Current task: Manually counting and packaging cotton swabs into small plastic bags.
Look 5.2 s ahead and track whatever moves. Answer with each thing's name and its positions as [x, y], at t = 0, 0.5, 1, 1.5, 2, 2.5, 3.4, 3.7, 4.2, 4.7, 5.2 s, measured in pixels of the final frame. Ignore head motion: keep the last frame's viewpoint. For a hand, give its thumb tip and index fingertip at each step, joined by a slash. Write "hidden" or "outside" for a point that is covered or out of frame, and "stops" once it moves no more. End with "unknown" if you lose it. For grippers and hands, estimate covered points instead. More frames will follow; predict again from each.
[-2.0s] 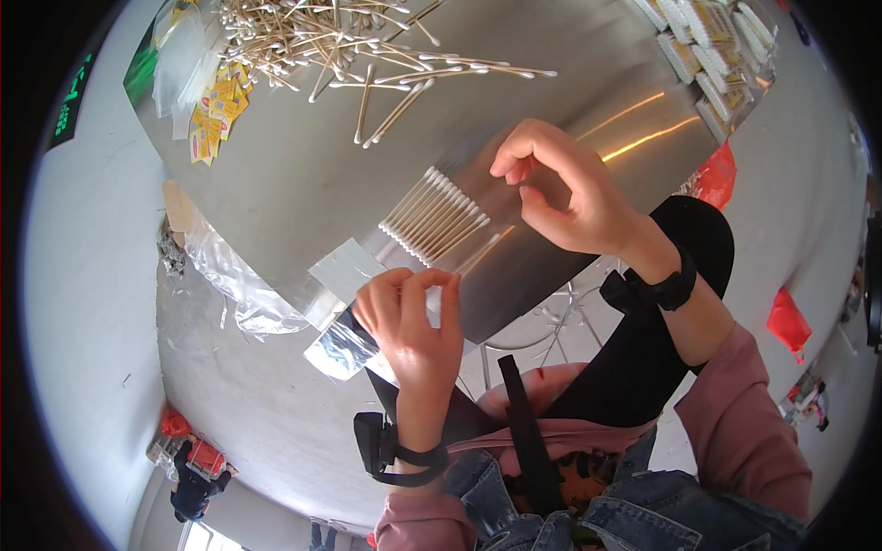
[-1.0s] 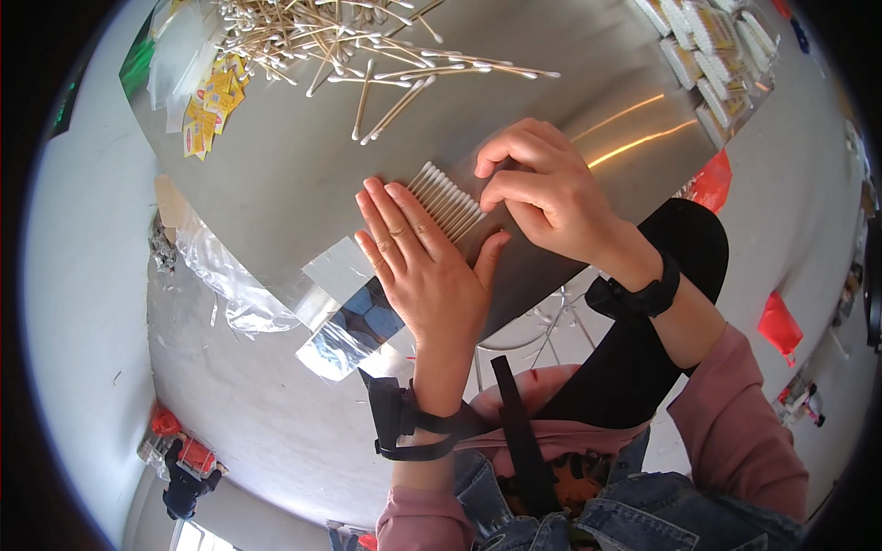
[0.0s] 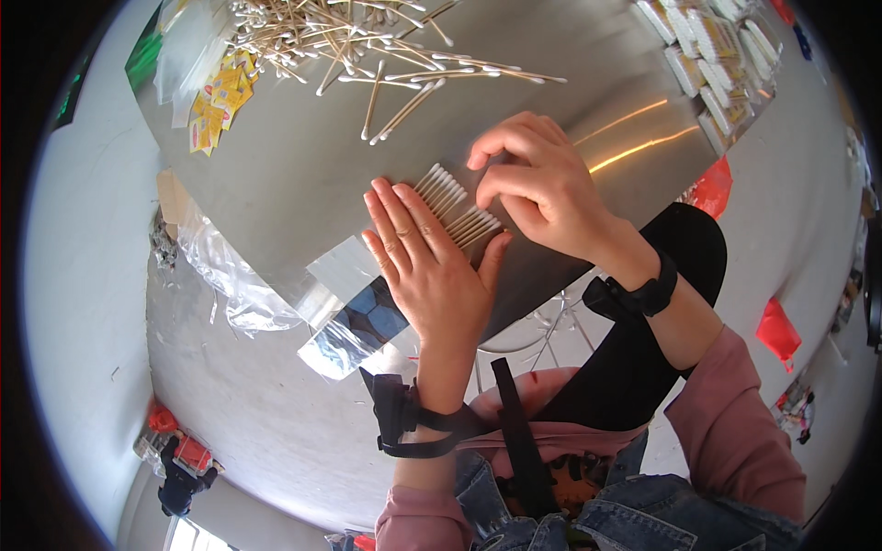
row of cotton swabs: [453, 209] [453, 212] [457, 217] [460, 219] [460, 221] [449, 256] [390, 295] [391, 304] stops
single cotton swab: hidden hidden hidden [425, 180] [419, 172] [434, 131] stops
right hand: [501, 181]/[494, 195] [494, 176]/[486, 188] [496, 170]/[472, 177] [483, 168]/[469, 173] [445, 152]/[452, 149] [446, 191]/[431, 134] [376, 252]/[349, 205] [384, 269]/[358, 221] [379, 245]/[343, 202] [378, 240]/[338, 209] [372, 246]/[336, 214]

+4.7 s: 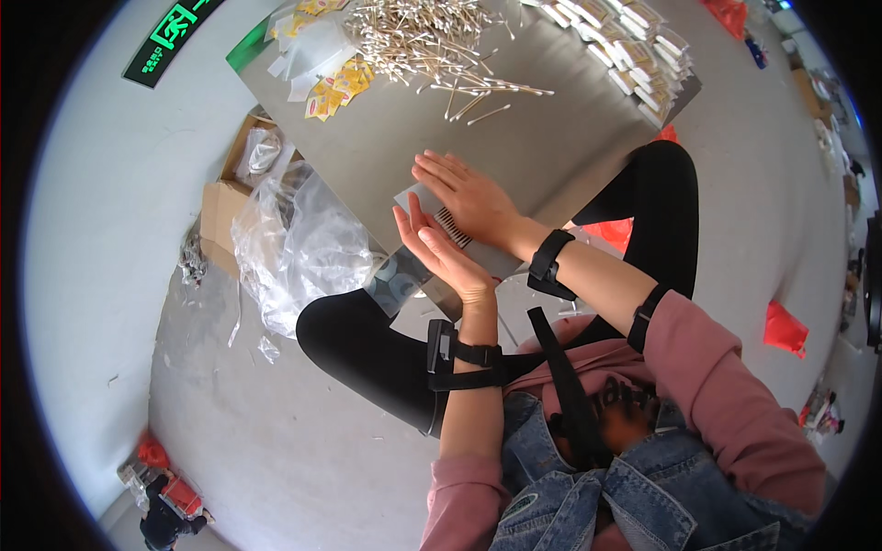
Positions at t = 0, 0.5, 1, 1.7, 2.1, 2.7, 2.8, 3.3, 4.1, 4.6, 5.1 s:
row of cotton swabs: [453, 227] [453, 228] [451, 227] [451, 224] [450, 229] [449, 233] [441, 238] [428, 248] [429, 251] [432, 245] [421, 252]
small clear plastic bag: [391, 287] [391, 287] [391, 287] [391, 287] [391, 287] [408, 279] [405, 277] [414, 273] stops
left hand: [412, 232]/[395, 208] [410, 232]/[400, 205] [414, 234]/[395, 208] [355, 272]/[355, 229] [415, 235]/[398, 206] [426, 284]/[389, 240] [429, 283]/[396, 242] [437, 278]/[407, 243] stops
right hand: [441, 194]/[418, 166] [436, 200]/[416, 170] [428, 202]/[411, 176] [437, 196]/[414, 170] [435, 208]/[413, 178] [438, 204]/[413, 178] [433, 207]/[406, 181] [420, 219]/[395, 194] [426, 220]/[401, 194] [427, 213]/[401, 190] [418, 225]/[391, 199]

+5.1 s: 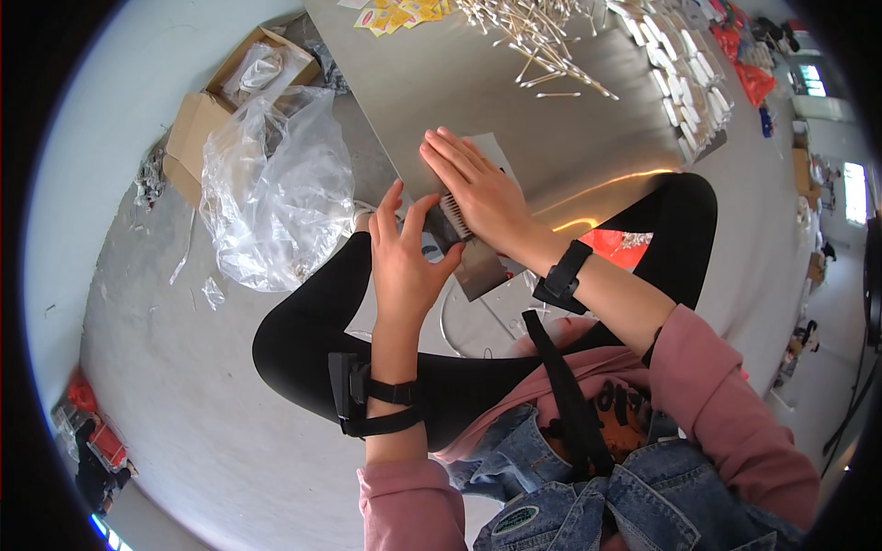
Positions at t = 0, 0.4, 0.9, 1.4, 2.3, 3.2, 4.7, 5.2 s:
row of cotton swabs: [456, 215] [450, 223] [439, 227] [456, 222] [457, 222] [445, 222] stops
yellow paper label: hidden hidden hidden hidden [446, 56] [462, 206] [445, 224] [444, 224]
left hand: [454, 248]/[435, 198] [456, 249]/[435, 198] [458, 242]/[435, 199] [439, 224]/[405, 211] [441, 223]/[416, 221] [432, 223]/[413, 223] stops
right hand: [450, 183]/[430, 146] [442, 190]/[417, 154] [427, 196]/[404, 160] [424, 29]/[415, 7] [444, 52]/[443, 59] [470, 213]/[486, 214] [489, 234]/[493, 206] [484, 228]/[487, 203]

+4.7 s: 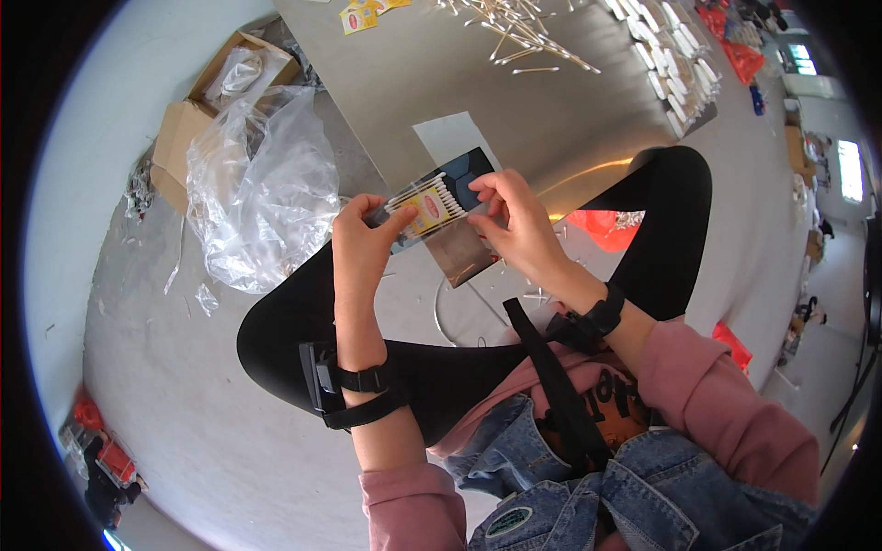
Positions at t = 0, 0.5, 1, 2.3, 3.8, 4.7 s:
loose bunch of cotton swabs: hidden hidden hidden hidden [442, 98] [462, 106]
left hand: [413, 210]/[391, 211] [409, 209]/[392, 216] [383, 187]/[387, 216] [368, 209]/[382, 216] [437, 135]/[421, 72] [428, 131]/[428, 94]
right hand: [472, 216]/[473, 186] [466, 211]/[467, 184] [457, 161]/[434, 140] [457, 163]/[430, 138] [480, 110]/[471, 100] [516, 114]/[501, 86]

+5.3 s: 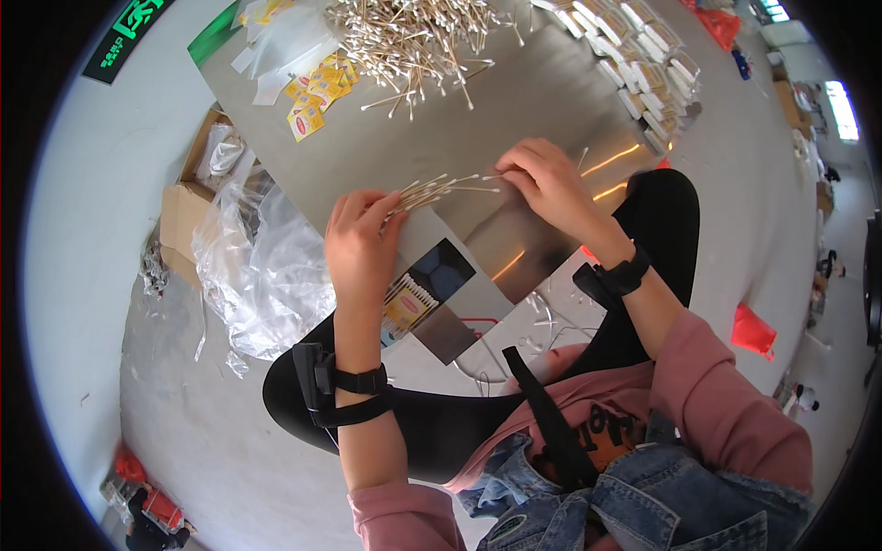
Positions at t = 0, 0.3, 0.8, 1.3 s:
pair of cotton swabs: [475, 183] [464, 178] [515, 153] hidden
single cotton swab: hidden hidden [574, 177] [503, 193]
right hand: [509, 175]/[511, 172] [484, 179]/[484, 169] [586, 175]/[581, 170] [527, 184]/[525, 182]

